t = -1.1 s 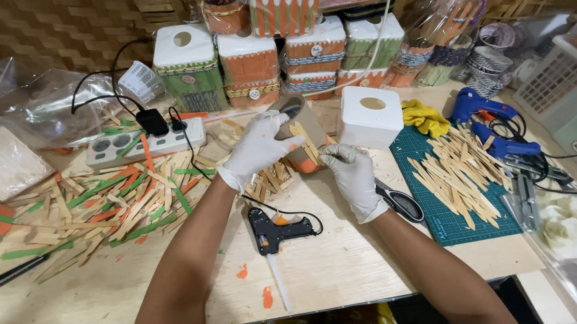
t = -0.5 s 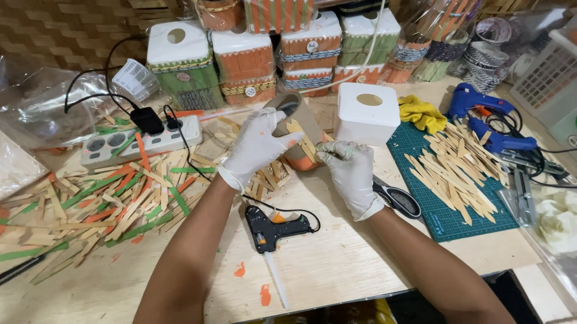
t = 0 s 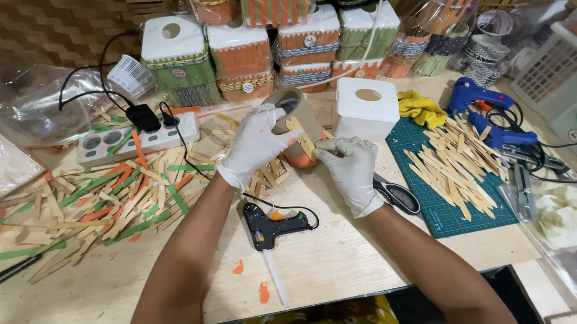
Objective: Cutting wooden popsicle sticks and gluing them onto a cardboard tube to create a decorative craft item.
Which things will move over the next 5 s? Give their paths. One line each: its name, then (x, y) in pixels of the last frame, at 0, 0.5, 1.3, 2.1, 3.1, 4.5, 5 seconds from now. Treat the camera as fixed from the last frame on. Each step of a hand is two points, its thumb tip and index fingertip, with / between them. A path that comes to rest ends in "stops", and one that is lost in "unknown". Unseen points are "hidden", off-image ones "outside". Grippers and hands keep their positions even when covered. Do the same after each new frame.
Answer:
cardboard tube with orange base and glued sticks: (295, 128) (297, 126) (301, 131) (313, 137) (308, 130) stops
left hand: (304, 134)/(286, 109) (306, 133)/(288, 109) (308, 145)/(298, 120) (320, 156)/(314, 141) (231, 86)/(212, 33) (153, 79)/(162, 80) (177, 86)/(189, 85)
right hand: (312, 153)/(317, 145) (313, 152)/(317, 145) (309, 154)/(317, 151) (331, 149)/(335, 147) (433, 134)/(431, 135) (437, 143)/(435, 146) (427, 150)/(431, 143)

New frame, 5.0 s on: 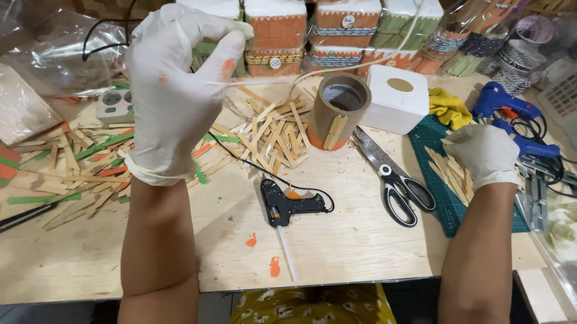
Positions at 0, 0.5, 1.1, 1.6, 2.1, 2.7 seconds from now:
pointed wooden popsicle stick: hidden hidden (452, 147) (340, 108) (233, 6) (237, 8)
black hot glue gun: (285, 204) (285, 204) (285, 204) (285, 204) (283, 204) (303, 159)
left hand: (230, 37)/(243, 38) (247, 43)/(257, 43) (270, 60)/(272, 59) (351, 143)/(338, 160) (252, 32)/(272, 36) (236, 59)/(252, 37)
right hand: (446, 149)/(451, 142) (445, 145)/(449, 141) (451, 118)/(454, 121) (347, 159)/(347, 168) (286, 224)/(286, 176) (315, 175)/(297, 149)

